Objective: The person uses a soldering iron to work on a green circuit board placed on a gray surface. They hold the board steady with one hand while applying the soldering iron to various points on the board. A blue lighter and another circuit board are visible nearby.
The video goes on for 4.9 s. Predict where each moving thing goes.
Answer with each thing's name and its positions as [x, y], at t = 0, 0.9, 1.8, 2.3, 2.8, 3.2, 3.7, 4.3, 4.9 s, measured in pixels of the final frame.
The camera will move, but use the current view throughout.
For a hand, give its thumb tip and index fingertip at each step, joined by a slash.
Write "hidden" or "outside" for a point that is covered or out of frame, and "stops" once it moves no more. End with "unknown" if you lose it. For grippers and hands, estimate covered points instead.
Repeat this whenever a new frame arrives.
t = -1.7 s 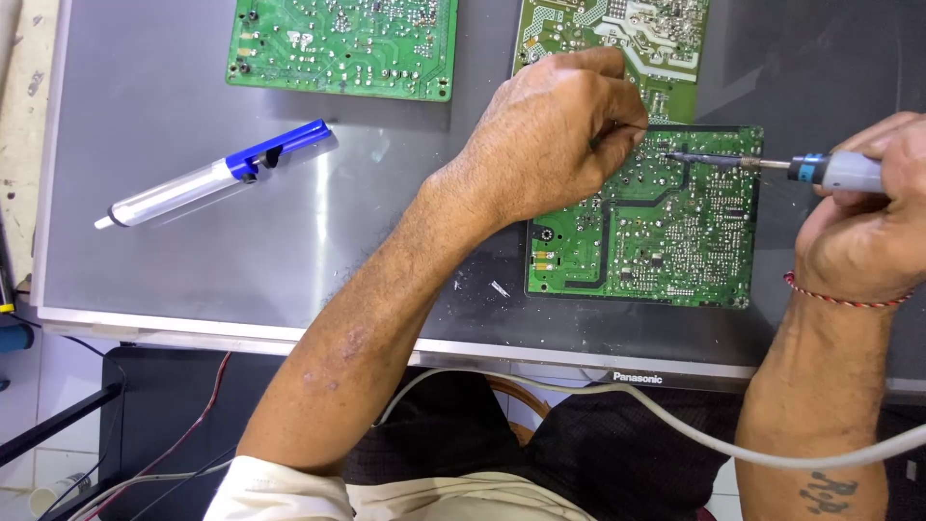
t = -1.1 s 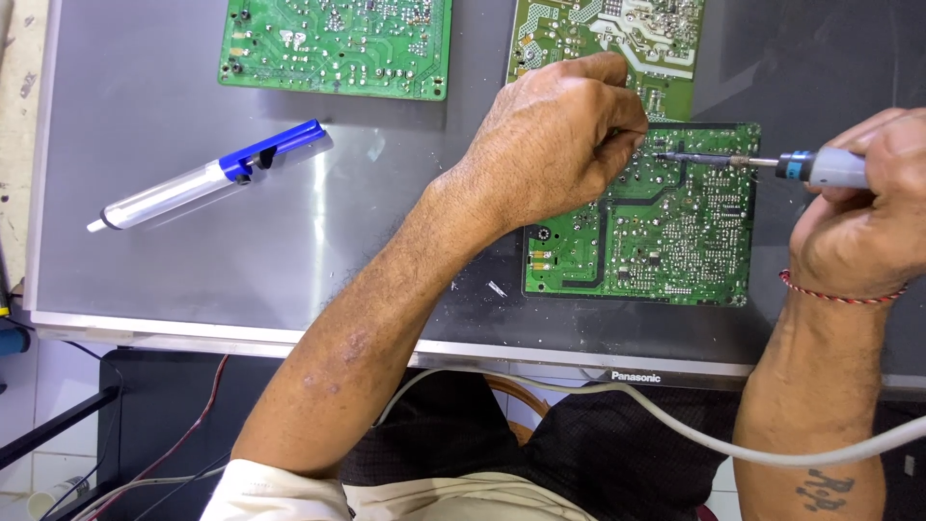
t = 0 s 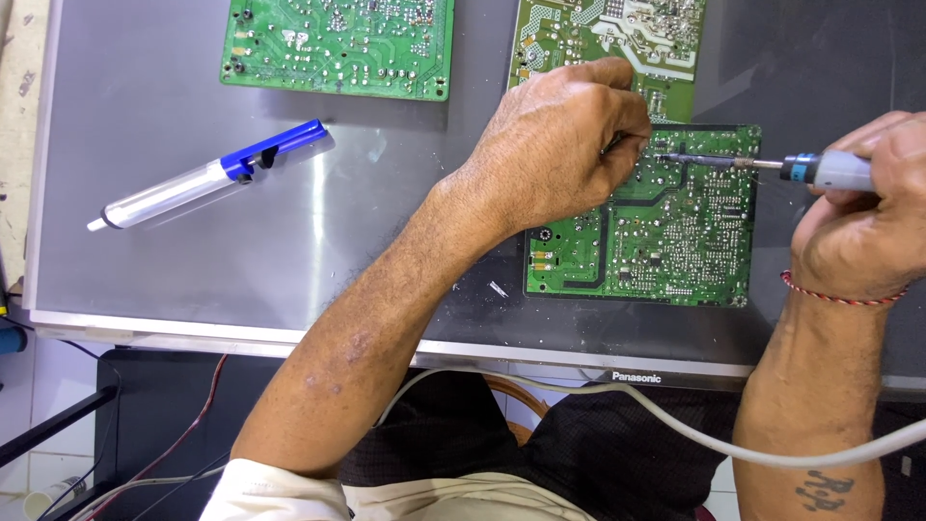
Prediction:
soldering iron with gray and blue handle: [797, 168] [798, 169] [796, 174] [798, 173] [794, 175] [795, 175] [795, 174] [814, 179] [807, 178]
left hand: [622, 136]/[632, 148] [618, 134]/[629, 140] [634, 146]/[623, 153] [633, 144]/[626, 158] [632, 146]/[623, 162] [629, 139]/[623, 150] [608, 141]/[619, 150] [610, 145]/[619, 162] [602, 148]/[602, 178]

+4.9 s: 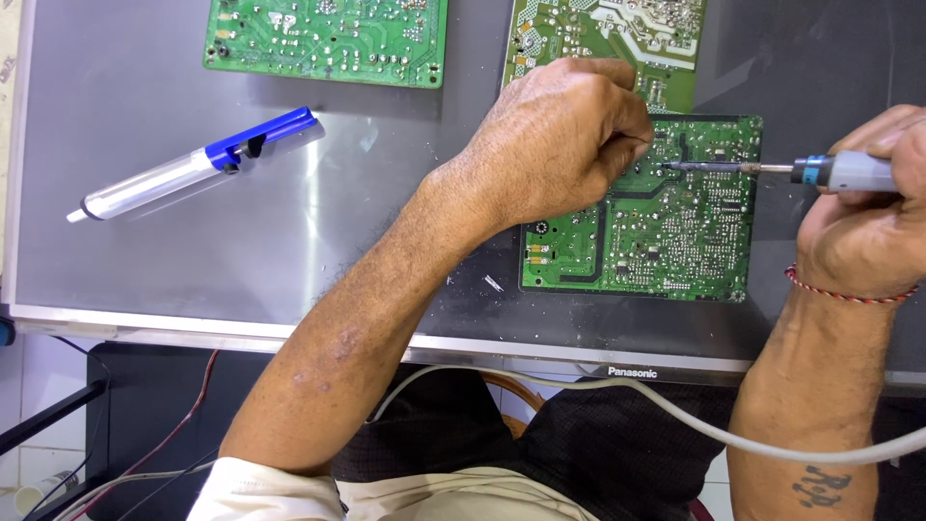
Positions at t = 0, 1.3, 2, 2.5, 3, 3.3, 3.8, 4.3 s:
soldering iron with gray and blue handle: [807, 171] [802, 170] [803, 171] [830, 154] [786, 161] stops
thin solder wire: [647, 146] [647, 146] [647, 125] [600, 68] [622, 111] [627, 121] stops
left hand: [601, 138]/[600, 170] [616, 142]/[615, 165] [624, 125]/[630, 136] [606, 32]/[600, 58] [602, 93]/[604, 115] [573, 111]/[589, 143] [575, 114]/[595, 141] [579, 108]/[583, 143]
right hand: [901, 142]/[874, 171] [899, 138]/[867, 179] [900, 136]/[865, 174] outside/[896, 150] [882, 132]/[853, 157] [872, 133]/[847, 157] stops

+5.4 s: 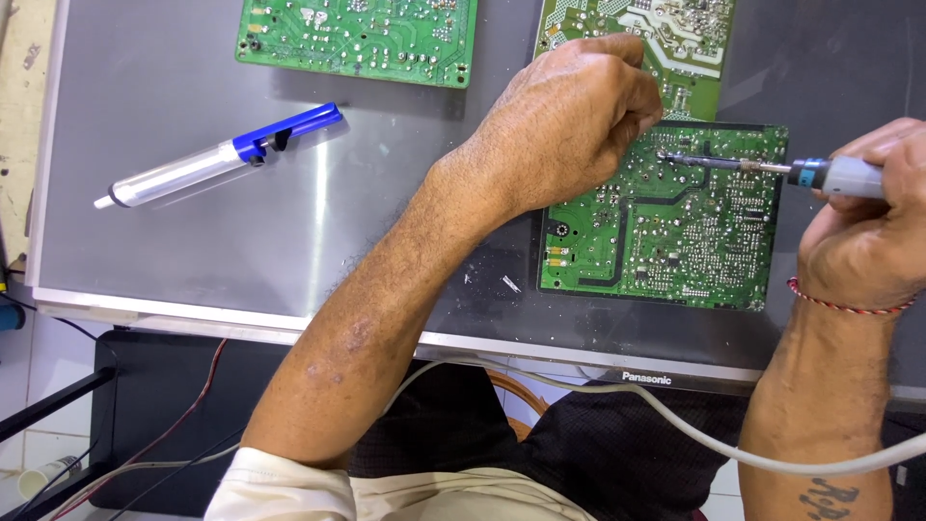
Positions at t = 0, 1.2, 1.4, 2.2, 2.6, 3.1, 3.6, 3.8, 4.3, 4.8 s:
soldering iron with gray and blue handle: [805, 174] [819, 168] [810, 167] [807, 158] [813, 159] [804, 173] [787, 177] [784, 180] [779, 184] [777, 186]
thin solder wire: [655, 130] [654, 123] [651, 121] [643, 111] [648, 93] [644, 83] [640, 119] [641, 123] [640, 135] [635, 140]
left hand: [607, 114]/[623, 141] [583, 106]/[609, 124] [586, 113]/[615, 130] [598, 98]/[616, 118] [602, 87]/[619, 107] [642, 66]/[632, 84] [620, 131]/[617, 146] [618, 133]/[607, 150] [611, 150]/[606, 165] [607, 151]/[604, 171]
right hand: [902, 151]/[871, 171] [910, 149]/[882, 170] [903, 142]/[872, 166] [909, 139]/[873, 153] [914, 142]/[881, 158] [904, 144]/[887, 168] [880, 147]/[865, 183] [877, 154]/[858, 193] [866, 155]/[863, 192] [868, 154]/[853, 187]

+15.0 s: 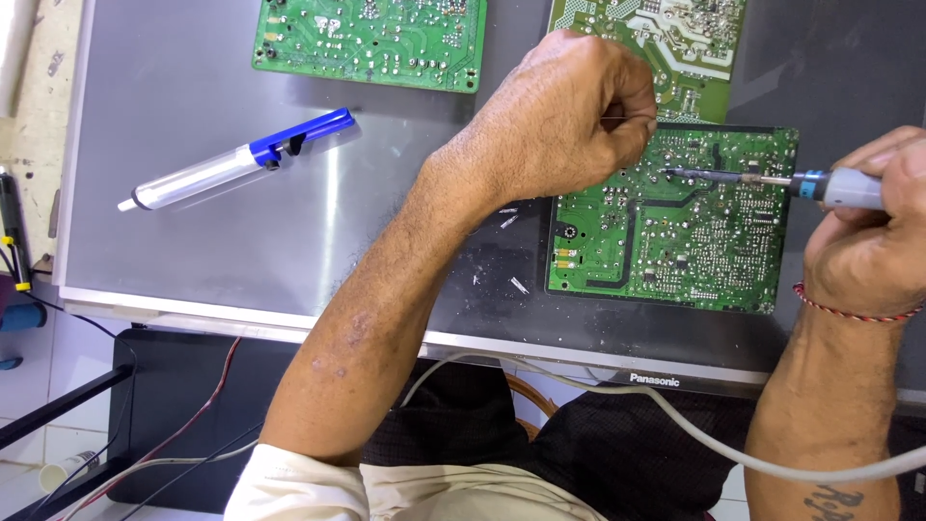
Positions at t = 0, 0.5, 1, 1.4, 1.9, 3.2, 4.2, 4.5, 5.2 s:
left hand: [611, 131]/[625, 150] [592, 124]/[579, 135] [600, 132]/[593, 153] [598, 138]/[585, 156] [604, 141]/[595, 158] [634, 109]/[621, 130] [598, 131]/[590, 152] [611, 121]/[594, 143] [619, 122]/[610, 147]
right hand: [904, 157]/[868, 187] [898, 161]/[870, 183] [888, 161]/[861, 177] [885, 157]/[856, 181] [885, 161]/[861, 177] [898, 156]/[868, 178] [884, 158]/[856, 178] [900, 155]/[875, 171] [883, 152]/[864, 174]

